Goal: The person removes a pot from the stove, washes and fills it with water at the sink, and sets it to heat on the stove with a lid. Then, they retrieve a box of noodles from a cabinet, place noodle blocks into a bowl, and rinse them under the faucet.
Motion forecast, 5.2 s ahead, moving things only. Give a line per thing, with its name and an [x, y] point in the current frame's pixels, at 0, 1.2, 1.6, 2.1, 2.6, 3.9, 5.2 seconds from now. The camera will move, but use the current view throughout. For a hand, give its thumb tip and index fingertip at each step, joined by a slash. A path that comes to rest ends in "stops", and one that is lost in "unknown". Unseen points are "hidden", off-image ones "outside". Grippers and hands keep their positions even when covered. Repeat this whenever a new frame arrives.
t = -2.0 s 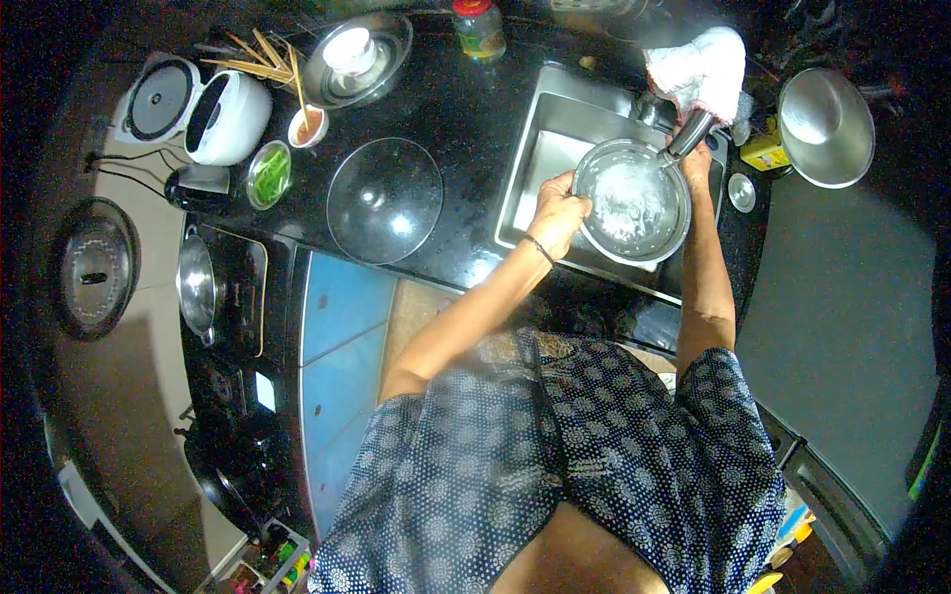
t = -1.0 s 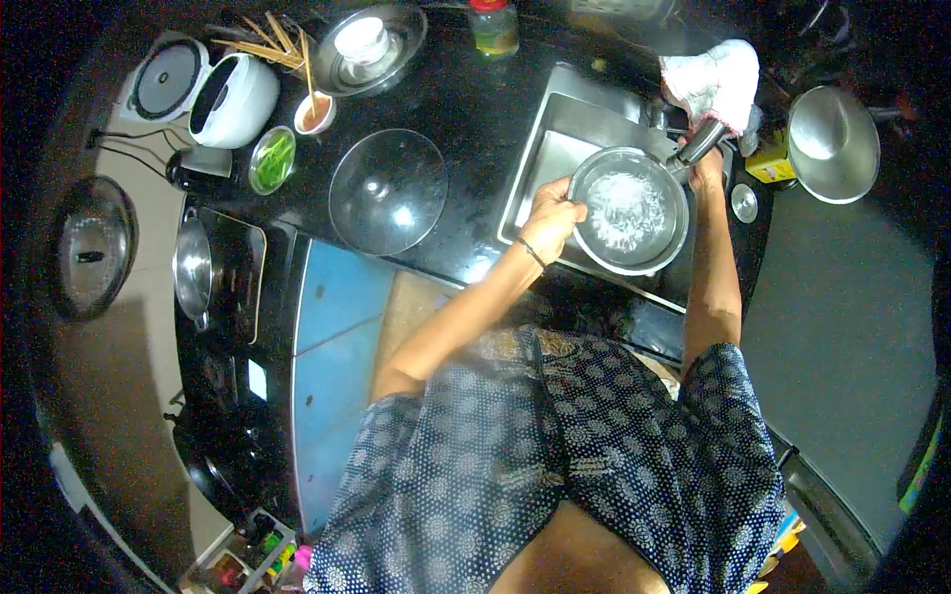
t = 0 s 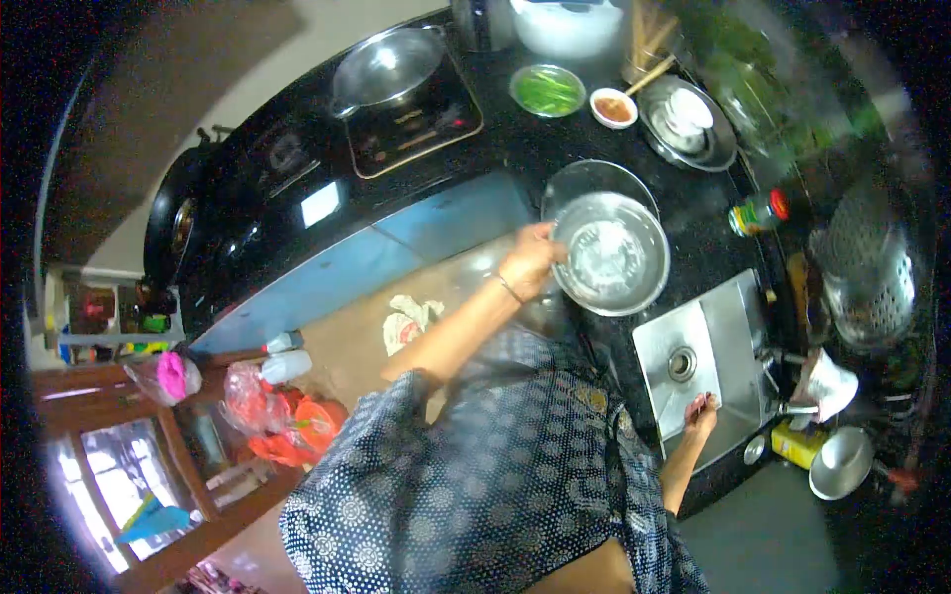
small steel bowl: [609, 254] [346, 73] [328, 66] [320, 74] [284, 217] [291, 261] [605, 202]
glass pot lid: [599, 186] [599, 186] [599, 186] [596, 217] [588, 180] [379, 70] [380, 69]
left hand: [570, 255]/[582, 233] [328, 72]/[327, 65] [330, 61]/[329, 36] [309, 96]/[308, 92] [290, 257]/[286, 251] [314, 301]/[311, 298] [407, 234]/[426, 233]
right hand: [715, 393]/[709, 392] [663, 333]/[655, 336] [643, 265]/[644, 265] [587, 200]/[610, 194] [584, 160]/[595, 151] [357, 55]/[373, 44] [622, 235]/[628, 237]

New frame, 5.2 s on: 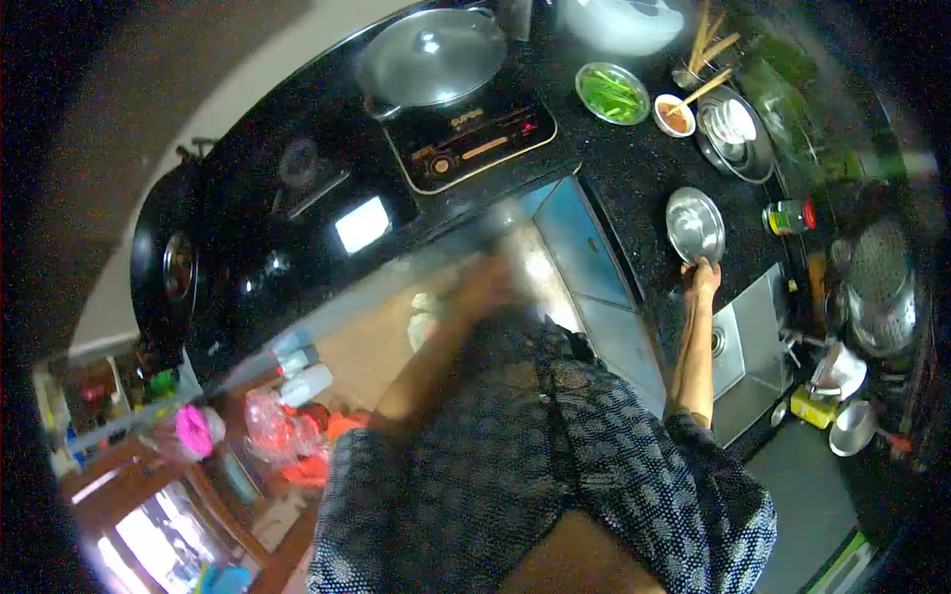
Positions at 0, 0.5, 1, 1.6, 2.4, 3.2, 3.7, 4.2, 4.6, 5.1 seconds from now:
small steel bowl: [694, 227] [714, 225] stops
left hand: [499, 261]/[515, 257] [422, 404]/[426, 397] [470, 447]/[475, 437] [517, 473]/[522, 464] [491, 458]/[485, 448] outside outside outside outside outside
right hand: [700, 253]/[703, 254] [630, 245]/[627, 236] [538, 162]/[537, 120] [523, 179]/[516, 143] [530, 319]/[534, 311] [423, 340]/[428, 336] [402, 299]/[401, 302] [410, 333]/[414, 332] [426, 398]/[422, 390] [415, 449]/[414, 447]

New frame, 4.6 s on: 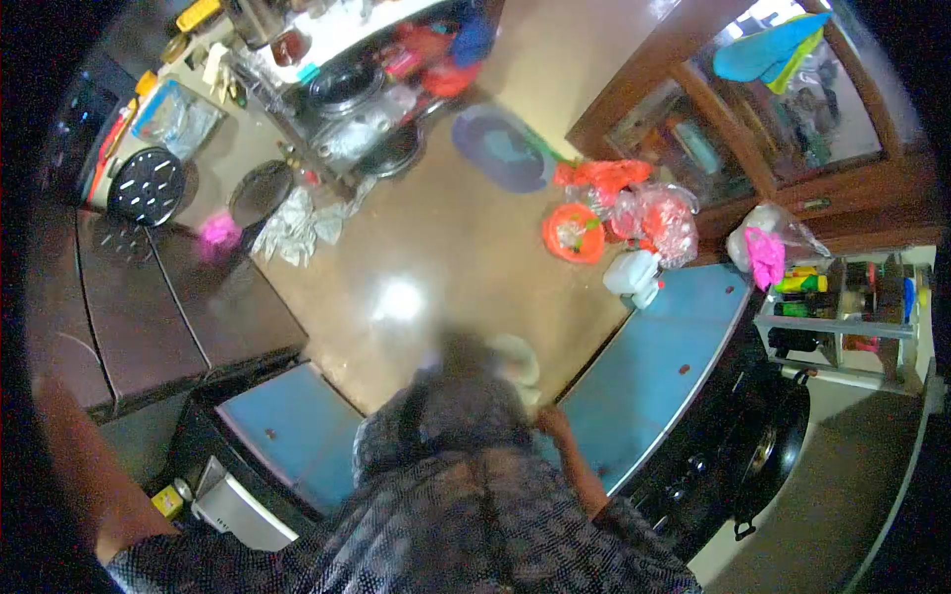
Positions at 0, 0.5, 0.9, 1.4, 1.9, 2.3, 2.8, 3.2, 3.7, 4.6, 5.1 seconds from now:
large steel bowl: [343, 85] [343, 85] [343, 85] [355, 82] [361, 68] [456, 174] [491, 531] outside outside stops
left hand: [82, 211]/[108, 111] [280, 90]/[277, 84] [360, 110]/[345, 93] [359, 94]/[353, 93] [365, 78]/[362, 76] [424, 202]/[421, 199] [456, 487]/[481, 494] [448, 461]/[464, 468] [442, 438]/[454, 441] [396, 292]/[391, 292] [437, 241]/[431, 241]
right hand: [534, 410]/[538, 407] [533, 345]/[532, 338] [539, 324]/[538, 325] [457, 267]/[457, 275] [458, 291]/[463, 293] [482, 284]/[479, 289] [457, 534]/[459, 526] [387, 586]/[389, 584] outside [599, 470]/[597, 458] [683, 429]/[684, 425]

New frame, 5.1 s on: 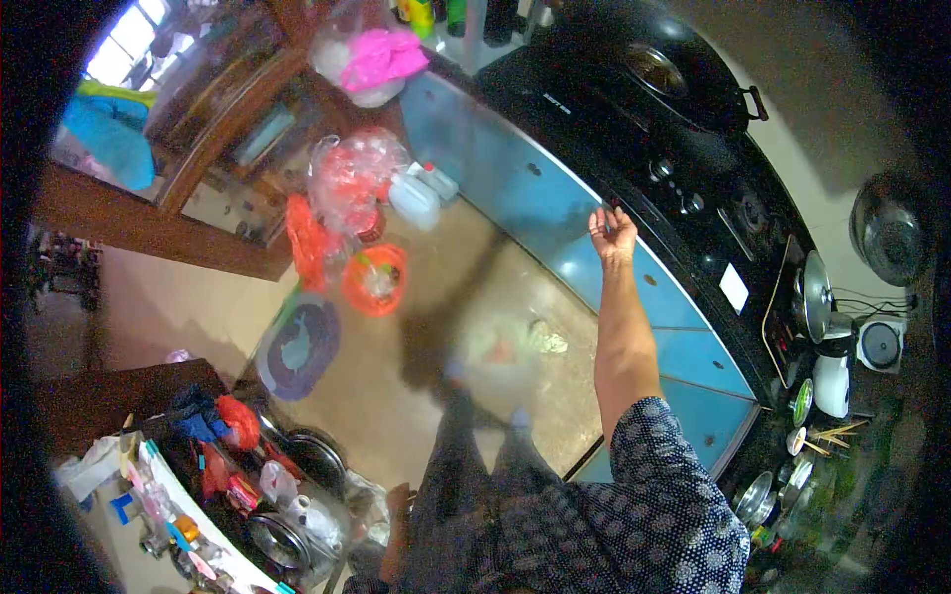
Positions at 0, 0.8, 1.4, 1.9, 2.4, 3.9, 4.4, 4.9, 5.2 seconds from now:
blue cabinet door: [517, 190] [512, 190] [451, 189] [421, 175] stops
blue cabinet door: [642, 290] [642, 290] [603, 289] [591, 292] [626, 347] stops
white cardboard noodle box: hidden hidden [516, 154] [516, 154] [521, 157] [508, 177] [508, 200] [471, 270] [450, 307]
left hand: [409, 483]/[410, 486] [404, 480]/[403, 480] [418, 304]/[414, 299] [455, 231]/[449, 225] [494, 131]/[488, 128] [480, 144]/[470, 149] [474, 201]/[467, 199] [419, 300]/[408, 280] [391, 354]/[381, 325]
right hand: [620, 209]/[614, 206] [579, 237]/[581, 225] [524, 251]/[516, 250] [542, 263]/[563, 269] [535, 176]/[553, 176] [545, 182]/[529, 180] [552, 217]/[538, 211] [517, 320]/[498, 302] [510, 362]/[488, 337]

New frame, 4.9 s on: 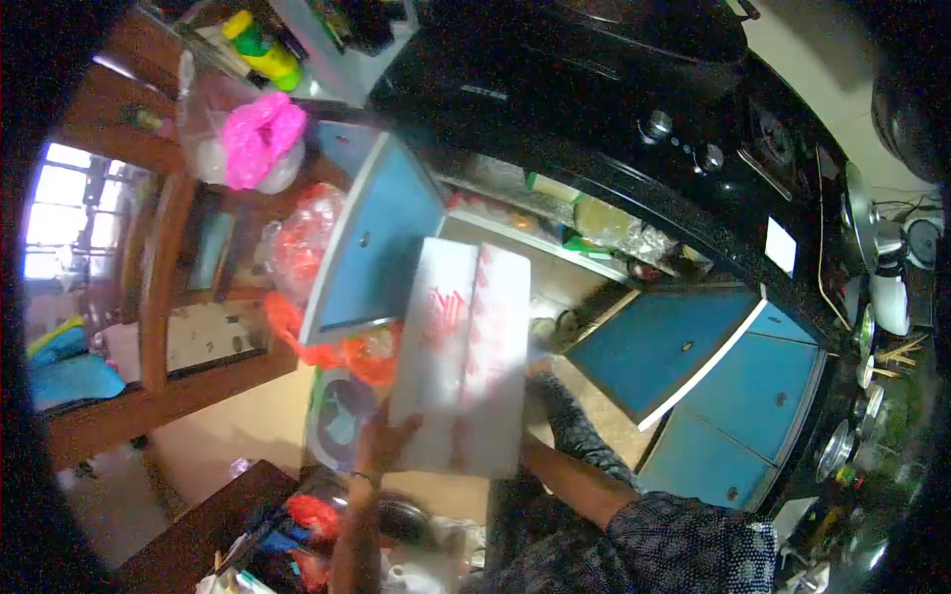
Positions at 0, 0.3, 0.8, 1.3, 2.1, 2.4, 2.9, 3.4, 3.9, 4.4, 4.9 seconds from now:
white cardboard noodle box: [462, 356] [446, 440] [608, 486] [809, 372] [800, 252] [800, 236] [804, 235] [811, 257] [850, 248] [885, 255] [850, 267]
clear plastic noodle bag: hidden hidden hidden hidden hidden hidden hidden [828, 275] [828, 275] [841, 299] [835, 351]
left hand: [416, 419]/[397, 395] [400, 526]/[380, 489] outside [819, 485]/[844, 382] [810, 196]/[794, 173] [811, 178]/[796, 135] [833, 272]/[839, 242] [833, 406]/[841, 381] [842, 273]/[878, 171] [897, 340]/[914, 317] [873, 404]/[881, 377]
right hand: [534, 403]/[506, 385] [536, 473]/[503, 451] [638, 519]/[608, 499] [781, 396]/[763, 370] [796, 320]/[765, 295] [800, 310]/[765, 284] [811, 326]/[752, 300] [836, 343]/[805, 316] [937, 325]/[935, 303] [912, 347]/[911, 329] [916, 418]/[912, 404]

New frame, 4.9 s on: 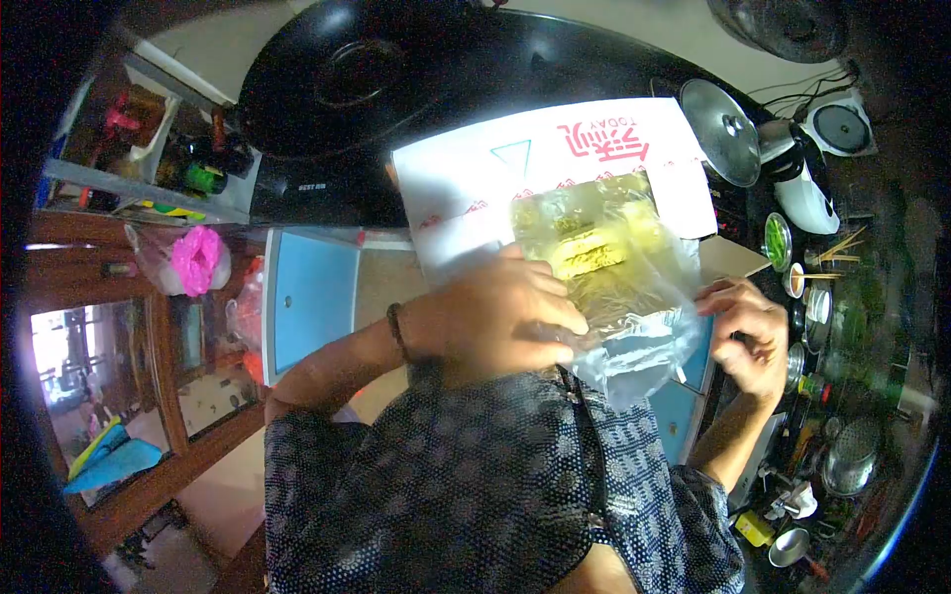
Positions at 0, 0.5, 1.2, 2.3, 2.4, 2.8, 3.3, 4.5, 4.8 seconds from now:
white cardboard noodle box: [556, 215] [556, 215] [556, 215] [532, 205] [534, 206] [541, 223] [524, 217] [496, 226] [503, 224]
clear plastic noodle bag: [612, 290] [605, 281] [593, 276] [570, 216] [570, 222] [572, 235] [528, 222] [516, 221] [514, 223]
left hand: [557, 349]/[580, 320] [553, 374]/[566, 340] [527, 325]/[529, 296] [470, 269]/[433, 257] [468, 264]/[438, 246] [482, 289]/[506, 243] [465, 316]/[449, 236] [454, 337]/[458, 231] [455, 334]/[460, 228]
right hand: [708, 351]/[719, 332] [614, 271]/[601, 247] [598, 254]/[560, 198] [579, 185]/[563, 148] [581, 207]/[564, 173] [602, 252]/[555, 229] [600, 255]/[558, 226] [578, 253]/[545, 221] [596, 249]/[558, 213]

